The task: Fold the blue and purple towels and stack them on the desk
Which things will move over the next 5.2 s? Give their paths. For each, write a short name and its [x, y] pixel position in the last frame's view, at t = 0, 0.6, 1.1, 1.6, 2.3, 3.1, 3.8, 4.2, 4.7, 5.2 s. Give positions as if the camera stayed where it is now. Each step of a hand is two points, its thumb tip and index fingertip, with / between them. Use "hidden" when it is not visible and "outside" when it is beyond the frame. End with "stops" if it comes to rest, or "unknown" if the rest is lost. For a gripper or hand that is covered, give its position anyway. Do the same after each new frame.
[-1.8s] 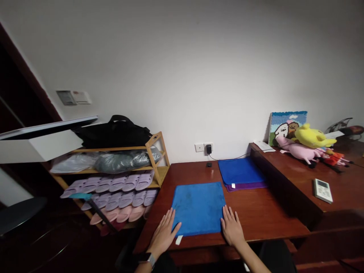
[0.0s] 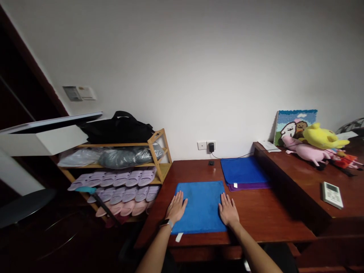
left hand: [187, 200]/[183, 192] [187, 203]/[182, 193] [187, 201]/[182, 192] [214, 198]/[210, 190] [187, 197]/[180, 190] [195, 196]/[192, 186] [189, 190]/[184, 183] [188, 190]/[183, 183] [196, 188]/[192, 179] [207, 197]/[204, 187]
right hand: [219, 204]/[222, 195] [217, 196]/[220, 188] [217, 195]/[221, 187] [219, 195]/[220, 188] [217, 191]/[219, 184] stops

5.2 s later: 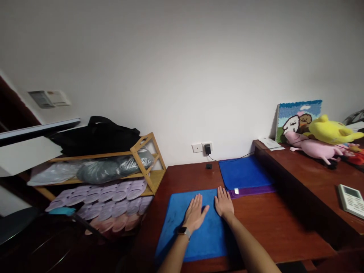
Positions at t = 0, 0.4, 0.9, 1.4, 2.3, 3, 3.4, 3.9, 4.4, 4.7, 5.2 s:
left hand: [206, 208]/[201, 196] [180, 213]/[174, 202] [181, 212]/[174, 202] [181, 211]/[173, 201] [207, 218]/[203, 204] [175, 222]/[170, 210] [176, 222]/[170, 209] [223, 236]/[219, 215] [179, 233]/[169, 220] [179, 233]/[169, 220] [205, 238]/[201, 218]
right hand: [215, 197]/[218, 188] [215, 197]/[218, 189] [218, 205]/[221, 195] [217, 210]/[221, 199] [218, 211]/[221, 199] [218, 211]/[222, 200] [219, 222]/[223, 209] [219, 224]/[221, 210] [219, 221]/[222, 208] [221, 225]/[224, 211] [220, 231]/[223, 216]

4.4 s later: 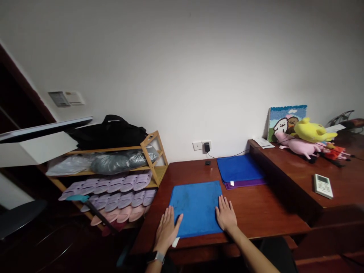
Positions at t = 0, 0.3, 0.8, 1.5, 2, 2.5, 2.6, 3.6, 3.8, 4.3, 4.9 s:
left hand: [182, 216]/[172, 206] [182, 216]/[172, 206] [204, 218]/[201, 203] [177, 234]/[175, 216] [175, 238]/[172, 219] [208, 210]/[206, 196] [215, 206]/[212, 195] [184, 214]/[177, 202] [183, 214]/[177, 202] [212, 201]/[208, 191] [185, 202]/[177, 195]
right hand: [216, 206]/[219, 196] [218, 209]/[220, 199] [217, 213]/[220, 202] [218, 214]/[221, 202] [216, 203]/[219, 194] [215, 202]/[218, 193] [215, 202]/[217, 193] [216, 195]/[219, 188] unknown

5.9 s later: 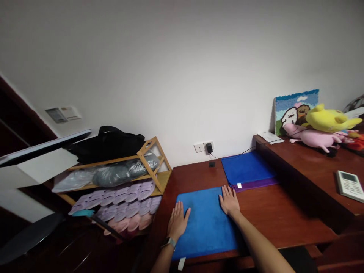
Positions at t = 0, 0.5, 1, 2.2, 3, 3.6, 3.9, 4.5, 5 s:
stack of dark blue and purple towels: [248, 170] [248, 170] [248, 170] [248, 170] [248, 170] [248, 170] [248, 170] [247, 169] [254, 189]
left hand: [189, 210]/[181, 202] [221, 200]/[217, 191] [187, 200]/[183, 193] [216, 200]/[213, 189] [187, 202]/[182, 195] [187, 201]/[181, 195] [187, 201]/[182, 194] [187, 202]/[184, 194] [179, 204]/[177, 196]

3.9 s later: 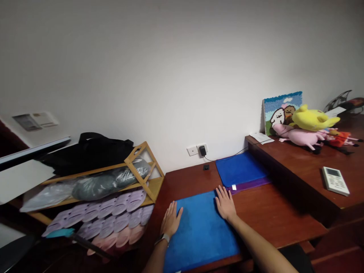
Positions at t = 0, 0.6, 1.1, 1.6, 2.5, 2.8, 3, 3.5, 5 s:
light blue towel: [199, 227] [199, 227] [199, 227] [199, 227] [187, 238] [186, 240] [185, 242] [174, 270] [255, 207]
stack of dark blue and purple towels: [241, 171] [241, 170] [249, 190] [256, 217] [275, 255] stops
left hand: [181, 209]/[176, 202] [182, 209]/[178, 201] [173, 212]/[170, 204] [173, 214]/[172, 205] outside outside outside outside [234, 245]/[239, 244]
right hand: [217, 197]/[217, 188] [237, 185]/[238, 178] [242, 210]/[242, 198] [254, 245]/[249, 225] outside/[219, 265] outside outside [243, 266]/[226, 237] unknown

